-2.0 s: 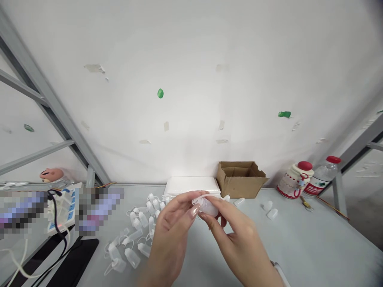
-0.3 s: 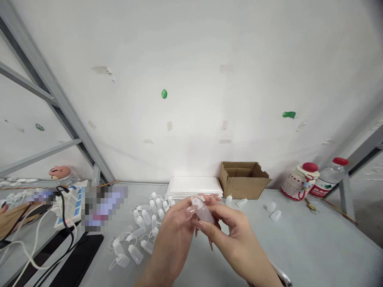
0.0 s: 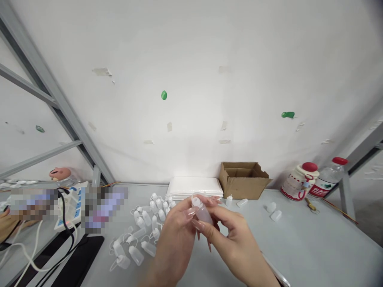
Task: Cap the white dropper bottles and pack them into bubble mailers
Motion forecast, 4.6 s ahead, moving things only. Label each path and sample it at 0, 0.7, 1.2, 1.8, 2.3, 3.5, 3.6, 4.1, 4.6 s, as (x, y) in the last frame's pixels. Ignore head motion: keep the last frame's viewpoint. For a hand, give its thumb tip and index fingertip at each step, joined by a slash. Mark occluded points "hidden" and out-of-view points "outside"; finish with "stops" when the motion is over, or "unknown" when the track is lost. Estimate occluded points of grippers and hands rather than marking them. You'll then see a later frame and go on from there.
translucent dropper bottle: (202, 211) (204, 222) (203, 206) (205, 217) (205, 208) (199, 203) (200, 204) stops
thin white plastic cap tether: (199, 197) (210, 204) (192, 203) (202, 195) (201, 191) (202, 186) (202, 187) (204, 187) (199, 190)
left hand: (198, 206)/(211, 203) (198, 211)/(213, 216) (202, 197)/(213, 194) (200, 203)/(214, 212) (194, 197)/(200, 191) (194, 196)/(204, 186) (193, 196)/(204, 186) (194, 198)/(208, 189) (195, 196)/(209, 191)
right hand: (197, 219)/(197, 231) (201, 229)/(206, 255) (199, 215)/(193, 218) (201, 227)/(206, 246) (209, 203)/(202, 222) (206, 201)/(200, 220) (206, 202)/(201, 222) (210, 202)/(203, 223) (209, 202)/(202, 226)

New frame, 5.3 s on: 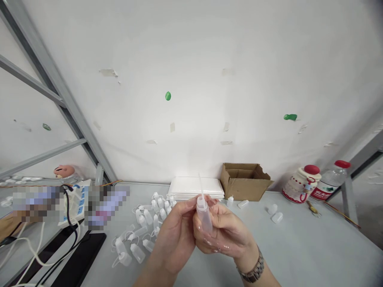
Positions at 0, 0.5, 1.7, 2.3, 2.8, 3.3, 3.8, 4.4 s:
translucent dropper bottle: (205, 216) (200, 203) stops
thin white plastic cap tether: (201, 186) hidden (191, 192) (187, 191) (187, 193) (188, 196) (187, 197) hidden
left hand: (197, 197)/(210, 202) (196, 199)/(205, 188) (204, 206)/(210, 193) (194, 200)/(207, 192) (195, 204)/(208, 195) (193, 200)/(207, 193) (197, 205)/(206, 204) (194, 200)/(208, 191)
right hand: (211, 211)/(200, 230) (198, 211)/(198, 206) (197, 211)/(198, 205) (198, 210)/(201, 206) (199, 211)/(202, 206) (199, 211)/(201, 207) (198, 212)/(200, 210) (202, 211)/(200, 205)

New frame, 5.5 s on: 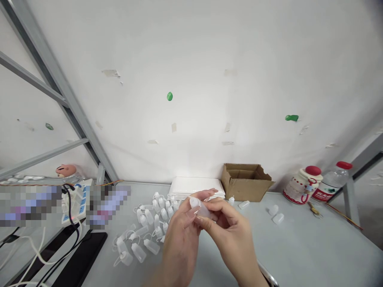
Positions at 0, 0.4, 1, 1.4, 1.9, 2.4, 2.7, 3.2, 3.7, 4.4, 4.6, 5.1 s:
translucent dropper bottle: (201, 210) (201, 209) (196, 196) (180, 225) (182, 247) (184, 235) (188, 236) (202, 207) (208, 201) (205, 203) stops
white nozzle cap: hidden hidden hidden (195, 216) (193, 215) (201, 224) (203, 226) (214, 204) hidden hidden hidden (224, 208)
thin white plastic cap tether: hidden (193, 193) (186, 200) (183, 204) (186, 222) (187, 221) (190, 233) hidden hidden (212, 194) (215, 193) (222, 195)
left hand: (195, 204)/(209, 195) (196, 205)/(207, 193) (197, 191)/(198, 181) (185, 224)/(183, 216) (188, 244)/(187, 233) (189, 235)/(189, 221) (189, 229)/(186, 221) (206, 207)/(197, 208) (213, 206)/(204, 206) (213, 207)/(196, 177) (209, 207)/(206, 192) (208, 208)/(209, 195)
right hand: (196, 214)/(200, 211) (198, 223)/(201, 218) (204, 198)/(195, 209) (206, 213)/(202, 211) (196, 215)/(194, 216) (203, 221)/(200, 224) (204, 222)/(200, 224) (212, 203)/(206, 194) (222, 197)/(225, 184) (217, 201)/(219, 192) (221, 204)/(219, 200) (220, 205)/(218, 205)

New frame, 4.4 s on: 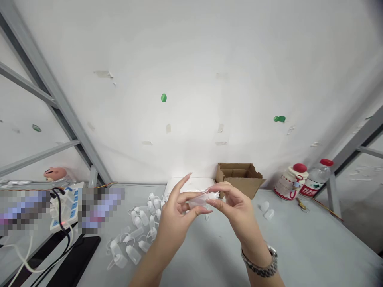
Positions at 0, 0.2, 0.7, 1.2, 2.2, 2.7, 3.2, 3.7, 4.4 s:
translucent dropper bottle: (199, 201) (198, 201) (197, 203) (200, 206) (200, 207) (198, 193) (203, 195) (203, 190) (200, 198)
white nozzle cap: hidden hidden (207, 200) hidden hidden (200, 192) stops
thin white plastic cap tether: (205, 192) (208, 191) (215, 193) (222, 196) hidden hidden hidden hidden hidden
left hand: (206, 204)/(190, 177) (202, 205)/(200, 191) (201, 206)/(202, 194) (200, 208)/(206, 190) (203, 205)/(214, 193) (198, 185)/(198, 192) (197, 189)/(199, 194) (193, 191)/(201, 191) (194, 194)/(199, 188)
right hand: (210, 198)/(211, 190) (214, 201)/(211, 197) (213, 203)/(211, 203) (217, 207)/(210, 202) (214, 206)/(208, 205) (202, 190)/(200, 191) (207, 194)/(205, 197) (204, 189)/(205, 201) (203, 189)/(206, 206)

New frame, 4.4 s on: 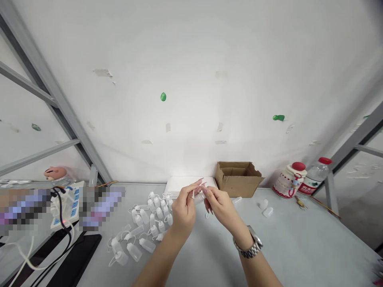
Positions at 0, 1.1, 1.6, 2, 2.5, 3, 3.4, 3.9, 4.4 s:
translucent dropper bottle: (200, 195) (195, 197) (195, 200) (201, 200) (201, 199) (200, 196) (198, 208) (202, 200) (201, 206)
white nozzle cap: (201, 189) (196, 192) (197, 191) (196, 196) (193, 196) (193, 192) (191, 201) (194, 193) (191, 200)
thin white plastic cap tether: hidden (198, 186) (184, 188) (186, 197) (177, 187) (185, 185) (182, 185) (179, 180) (178, 190)
left hand: (193, 192)/(199, 186) (190, 188)/(196, 185) (192, 184)/(193, 186) (197, 190)/(194, 191) (192, 191)/(188, 178) (190, 187)/(187, 179) (190, 195)/(190, 178) (172, 182)/(176, 178) (179, 186)/(184, 191)
right hand: (202, 186)/(205, 204) (199, 196)/(198, 195) (194, 206)/(196, 207) (201, 205)/(200, 201) (197, 202)/(197, 203) (198, 200)/(199, 196) (200, 204)/(199, 215) (203, 199)/(200, 204) (205, 212)/(201, 215)

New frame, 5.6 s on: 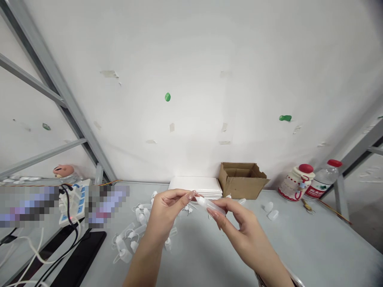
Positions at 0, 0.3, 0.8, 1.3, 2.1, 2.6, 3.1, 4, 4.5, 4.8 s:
translucent dropper bottle: (211, 206) (206, 204) (247, 215) (244, 206) (241, 217) (246, 207) stops
white nozzle cap: (201, 201) (197, 199) (244, 211) (242, 201) (237, 217) (246, 203) stops
thin white plastic cap tether: (193, 195) (195, 191) (211, 223) (210, 222) (209, 221) (206, 216) stops
uncapped translucent bottle: (273, 214) (273, 214) (273, 214) (273, 214) (273, 214) (273, 214) (281, 219) (295, 203) (291, 210) (259, 224)
uncapped translucent bottle: (269, 206) (269, 206) (269, 206) (269, 206) (269, 206) (269, 206) (269, 206) (285, 203) (274, 205) (242, 226)
left hand: (195, 193)/(197, 195) (187, 190)/(191, 193) (216, 227)/(217, 225) (212, 228)/(210, 214) (213, 220)/(207, 217) (206, 216)/(205, 217) (206, 215)/(204, 215) (204, 213)/(203, 213) stops
right hand: (212, 209)/(208, 214) (209, 205)/(202, 208) (239, 214)/(243, 220) (244, 212)/(247, 205) (247, 221)/(239, 218) (246, 212)/(248, 204) (276, 219)/(278, 220) (285, 201)/(290, 202) (274, 203)/(280, 212) (240, 219)/(251, 228)

